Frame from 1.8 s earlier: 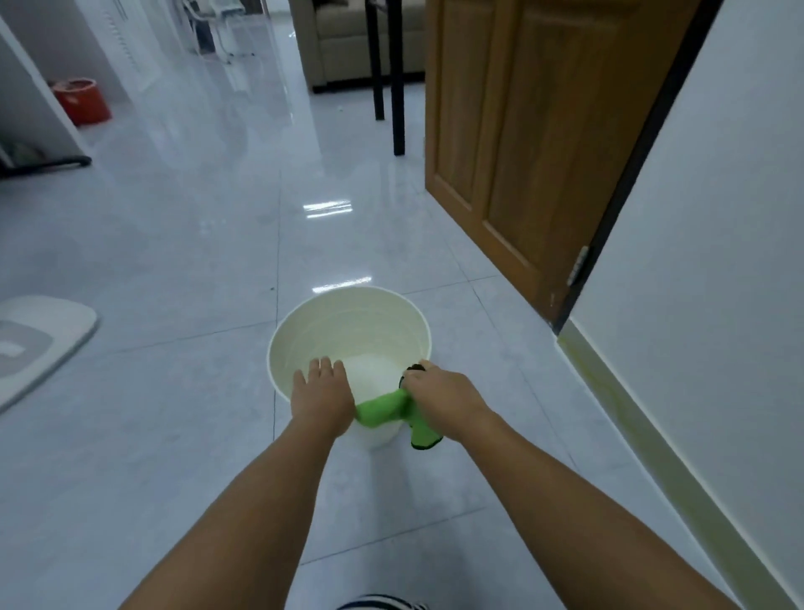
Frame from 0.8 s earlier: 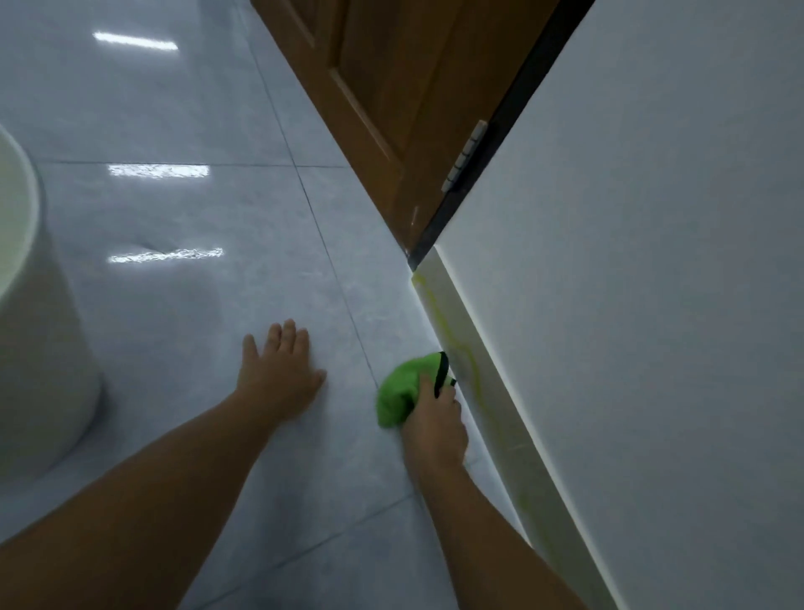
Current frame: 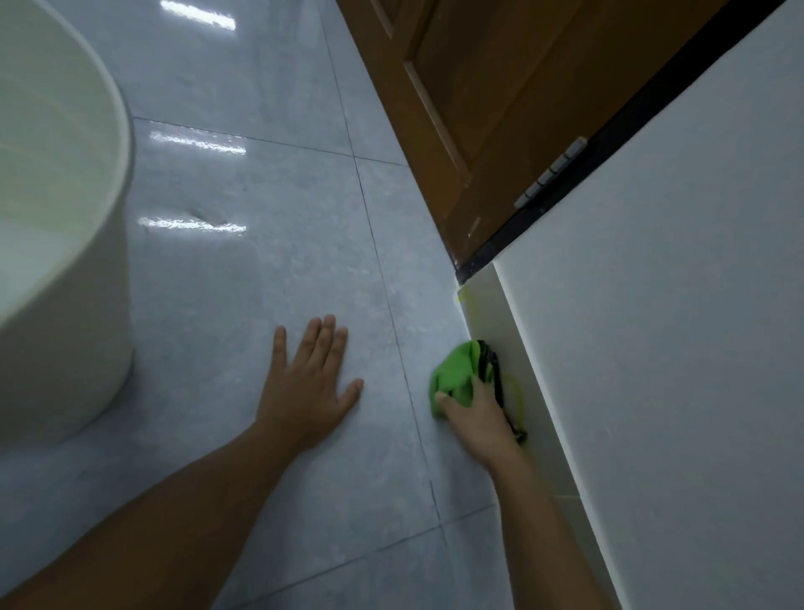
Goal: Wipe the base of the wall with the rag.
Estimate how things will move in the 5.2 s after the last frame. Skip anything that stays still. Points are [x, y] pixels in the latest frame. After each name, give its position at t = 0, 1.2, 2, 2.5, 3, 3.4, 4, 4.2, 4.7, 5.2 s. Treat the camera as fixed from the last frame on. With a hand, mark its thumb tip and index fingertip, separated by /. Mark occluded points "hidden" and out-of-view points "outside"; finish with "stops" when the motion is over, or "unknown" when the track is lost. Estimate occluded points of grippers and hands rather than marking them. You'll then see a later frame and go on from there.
green rag with black trim: [467, 377] [442, 289] [465, 340] [487, 407] [480, 318] [509, 419] [508, 421] [552, 546] [526, 450] [556, 548]
left hand: [356, 382]/[333, 338] [356, 381]/[336, 334] [367, 382]/[354, 345] [368, 384]/[354, 343] [368, 384]/[356, 341] [368, 383]/[355, 341] [370, 386]/[357, 341] [372, 386]/[359, 340] [395, 448]/[386, 389] [387, 464]/[378, 401]
right hand: [436, 393]/[450, 379] [436, 306]/[450, 282] [461, 361]/[465, 333] [492, 472]/[491, 433] [457, 352]/[459, 332] [496, 464]/[499, 439] [474, 455]/[484, 443] [521, 588]/[530, 573] [498, 478]/[503, 431] [527, 578]/[527, 522]

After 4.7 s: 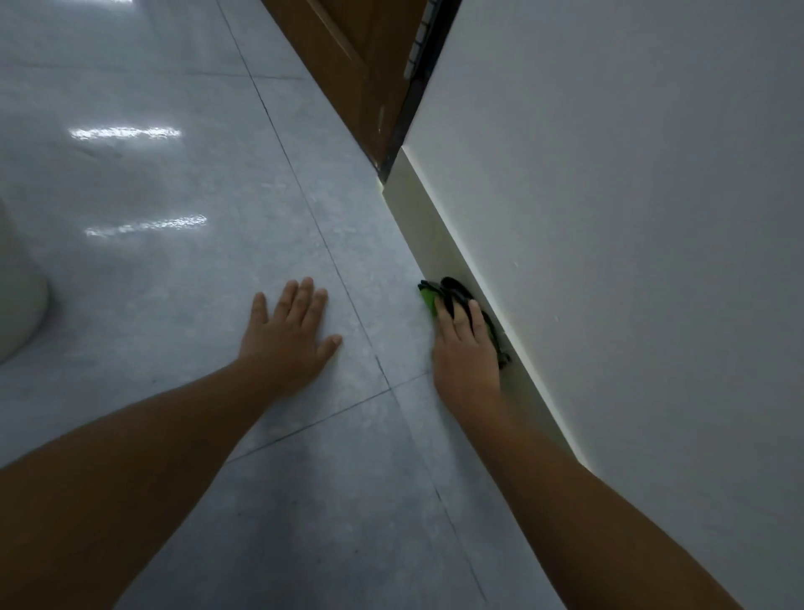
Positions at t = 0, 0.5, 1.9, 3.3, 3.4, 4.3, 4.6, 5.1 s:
green rag with black trim: [456, 307] [491, 378] [506, 396] [484, 402] [484, 357] [465, 347] [540, 493] [462, 344]
left hand: [337, 333]/[320, 285] [330, 345]/[313, 295] [360, 366]/[341, 324] [412, 457]/[387, 393] [412, 456]/[389, 392] [408, 455]/[386, 394] [401, 457]/[382, 397] [400, 457]/[386, 397]
right hand: [437, 339]/[436, 299] [470, 409]/[466, 368] [483, 435]/[495, 392] [470, 423]/[474, 386] [486, 405]/[476, 372] [449, 373]/[456, 350] [529, 560]/[531, 516] [461, 380]/[452, 344]

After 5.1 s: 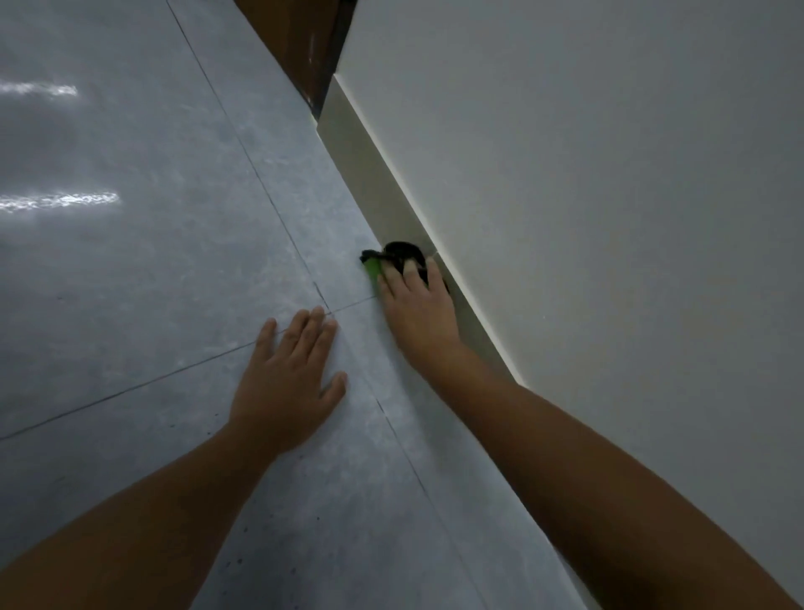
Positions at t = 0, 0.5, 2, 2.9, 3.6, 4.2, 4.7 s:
green rag with black trim: [398, 265] [545, 511] [544, 507] [534, 462] [561, 547] [542, 487] [508, 422]
left hand: [342, 372]/[326, 319] [340, 373]/[323, 322] [409, 423]/[383, 360] [410, 426]/[383, 365] [409, 428]/[382, 365] [424, 444]/[399, 389] [436, 464]/[414, 402]
right hand: [398, 299]/[389, 268] [544, 552]/[538, 514] [546, 539]/[533, 481] [523, 485]/[522, 437] [557, 582]/[547, 535] [548, 530]/[535, 474] [506, 458]/[505, 408]

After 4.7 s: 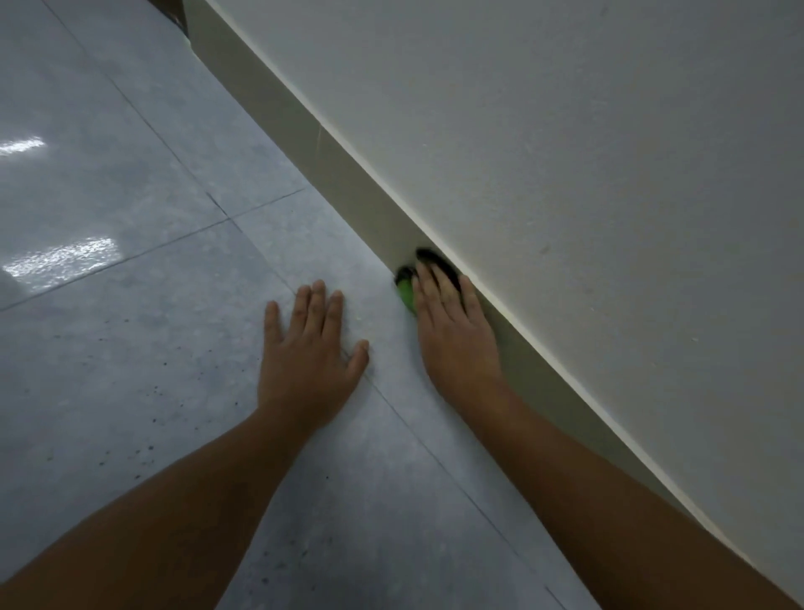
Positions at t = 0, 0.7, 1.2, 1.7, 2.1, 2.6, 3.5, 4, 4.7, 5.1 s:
green rag with black trim: [430, 280] [560, 450] [421, 270] [531, 401] [437, 269] [530, 400] [525, 412] [610, 467] [635, 524] [549, 433]
left hand: [363, 339]/[333, 286] [360, 339]/[331, 288] [364, 337]/[334, 282] [361, 340]/[331, 292] [363, 338]/[334, 285] [412, 360]/[382, 310] [434, 392]/[409, 335] [430, 391]/[405, 336] [429, 391]/[404, 339] [411, 392]/[394, 337]
right hand: [432, 315]/[427, 270] [549, 483]/[546, 443] [408, 300]/[403, 279] [526, 422]/[510, 388] [444, 304]/[432, 266] [527, 437]/[512, 394] [525, 452]/[505, 412] [628, 489]/[599, 479] [656, 575]/[627, 526] [534, 460]/[526, 438]

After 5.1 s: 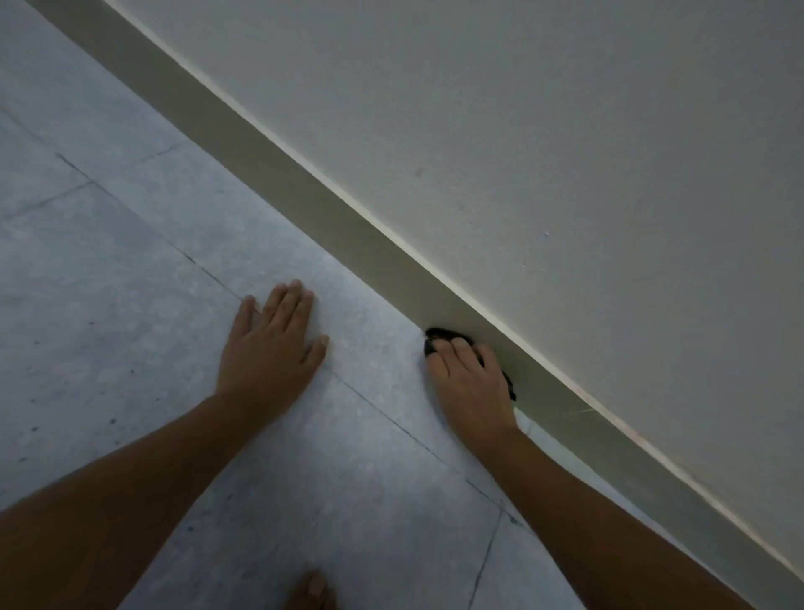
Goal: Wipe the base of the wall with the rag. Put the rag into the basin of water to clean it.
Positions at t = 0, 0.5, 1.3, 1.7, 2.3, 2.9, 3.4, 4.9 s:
green rag with black trim: [461, 352] [453, 338] [321, 227] [312, 229] [162, 73] [211, 123] outside hidden
left hand: [322, 333]/[302, 285] [212, 289]/[184, 236] [162, 205]/[127, 155] [134, 175]/[100, 136] [95, 144]/[50, 102] [80, 148]/[50, 119] outside unknown
right hand: [451, 378]/[442, 360] [447, 364]/[434, 347] [329, 253]/[317, 237] [318, 254]/[307, 235] [164, 101]/[163, 91] [217, 171]/[210, 147] [23, 21]/outside unknown

